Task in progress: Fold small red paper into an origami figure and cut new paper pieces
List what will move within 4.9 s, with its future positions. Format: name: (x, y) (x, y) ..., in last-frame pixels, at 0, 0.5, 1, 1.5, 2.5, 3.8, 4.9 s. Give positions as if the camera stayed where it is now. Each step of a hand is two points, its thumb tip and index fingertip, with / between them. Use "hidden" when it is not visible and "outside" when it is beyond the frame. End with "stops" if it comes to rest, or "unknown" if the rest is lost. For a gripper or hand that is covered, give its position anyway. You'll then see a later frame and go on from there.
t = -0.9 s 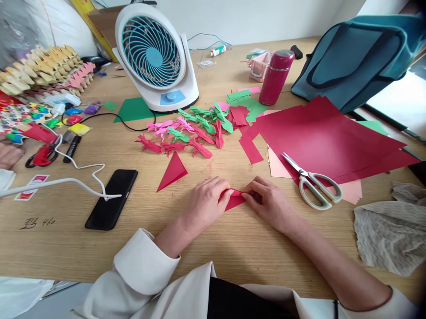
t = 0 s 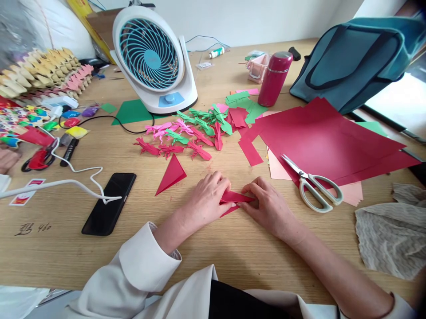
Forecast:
small red folded paper: (233, 200) (232, 202) (236, 199) (237, 202) (238, 199) (239, 206) (242, 196)
left hand: (233, 202)/(229, 194) (234, 203)/(231, 194) (233, 201)/(236, 196) (239, 197)/(235, 202) (232, 189)/(230, 196) (231, 197)/(229, 202) (232, 192)/(230, 198)
right hand: (243, 201)/(243, 197) (244, 200)/(245, 203) (250, 198)/(247, 199) (249, 199)/(249, 199) (254, 192)/(256, 192) (254, 203)/(258, 210) (257, 193)/(256, 194)

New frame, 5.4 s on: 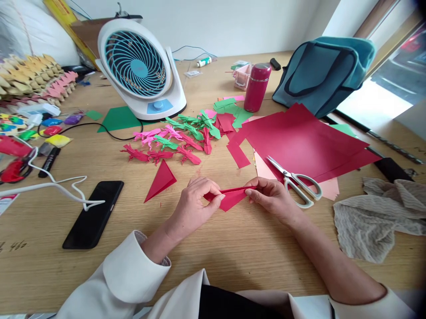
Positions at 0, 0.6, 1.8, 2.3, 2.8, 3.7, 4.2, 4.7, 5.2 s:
small red folded paper: (230, 197) (229, 197) (226, 206) (224, 206) (225, 217) (229, 221) (225, 219) stops
left hand: (220, 194)/(219, 200) (217, 191)/(216, 196) (227, 200)/(222, 206) (225, 200)/(221, 205) (227, 210)/(222, 214) (225, 209)/(221, 218) (227, 210)/(222, 216) stops
right hand: (245, 192)/(246, 195) (243, 190)/(243, 194) (238, 196)/(239, 199) (243, 195)/(241, 195) (243, 211)/(243, 217) (248, 217)/(245, 225) (243, 216)/(243, 219) (246, 214)/(247, 218) (251, 212)/(247, 215)

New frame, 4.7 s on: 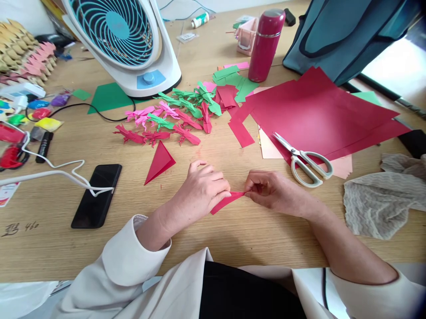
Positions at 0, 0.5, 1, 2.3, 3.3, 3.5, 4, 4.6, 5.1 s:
small red folded paper: (226, 200) (225, 202) (226, 203) (217, 195) stops
left hand: (230, 191)/(225, 196) (230, 192)/(226, 196) (229, 190)/(227, 194) (225, 219)/(235, 204) (223, 220)/(234, 205) (223, 220)/(234, 205) (223, 220)/(233, 205) (224, 220)/(235, 202) (227, 220)/(232, 200)
right hand: (249, 194)/(250, 198) (254, 192)/(249, 195) (258, 208)/(243, 198) (256, 212)/(237, 198) (256, 210)/(235, 198) (253, 210)/(238, 202) (251, 211)/(235, 199) stops

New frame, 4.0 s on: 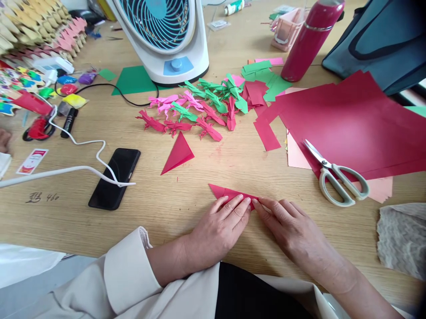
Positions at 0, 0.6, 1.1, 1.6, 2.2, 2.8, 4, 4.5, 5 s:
small red folded paper: (233, 196) (233, 195) (233, 195) (232, 195) (232, 195) (232, 195) (236, 203) (241, 203) (243, 213)
left hand: (240, 224)/(251, 210) (240, 224)/(253, 208) (242, 224)/(250, 205) (243, 224)/(250, 204) (244, 227)/(248, 204) (251, 248)/(246, 203) (242, 250)/(227, 201) (232, 209)/(230, 196) (233, 207)/(242, 201)
right hand: (271, 220)/(254, 204) (269, 221)/(253, 202) (269, 220)/(252, 203) (270, 221)/(252, 203) (270, 219)/(252, 202) (268, 220)/(252, 202) (276, 218)/(263, 201) (276, 216)/(264, 202) (264, 211)/(261, 195)

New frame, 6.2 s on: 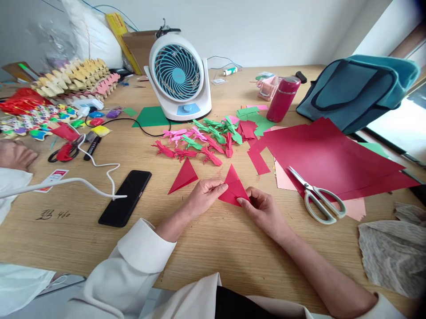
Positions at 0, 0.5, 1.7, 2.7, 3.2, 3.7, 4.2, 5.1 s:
small red folded paper: (233, 188) (231, 189) (230, 187) (222, 182) (220, 186) (231, 177) (228, 184) (238, 190)
left hand: (228, 185)/(213, 195) (238, 199)/(233, 199) (227, 188)/(218, 192) (219, 177)/(222, 176) (218, 181)/(217, 182) (228, 186)/(225, 188) (235, 190)/(227, 197) (237, 202)/(234, 193)
right hand: (238, 199)/(244, 206) (237, 200)/(242, 206) (240, 198)/(243, 203) (250, 199)/(246, 199) (248, 201)/(246, 203) (256, 193)/(254, 196) (240, 214)/(233, 218) (244, 194)/(244, 190)

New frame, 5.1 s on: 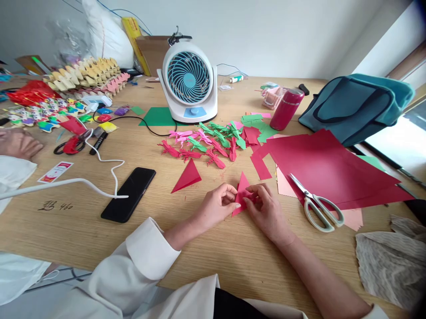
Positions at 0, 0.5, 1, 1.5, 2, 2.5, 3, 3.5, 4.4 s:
small red folded paper: (241, 193) (250, 201) (248, 205) (247, 209) (247, 210) (244, 204) (243, 204) (240, 203) (235, 204)
left hand: (239, 204)/(237, 196) (240, 206)/(243, 203) (241, 205)/(241, 209) (238, 203)/(239, 210) (238, 203)/(240, 210) (237, 199)/(235, 207) (237, 199)/(237, 205) (236, 196)/(234, 205) (239, 203)/(239, 201)
right hand: (246, 197)/(246, 193) (249, 195)/(250, 198) (247, 199)/(248, 200) (249, 197)/(246, 201) (247, 199)/(246, 204) (242, 203)/(243, 206) (240, 206)/(242, 210) (240, 207)/(246, 213) (249, 199)/(245, 186)

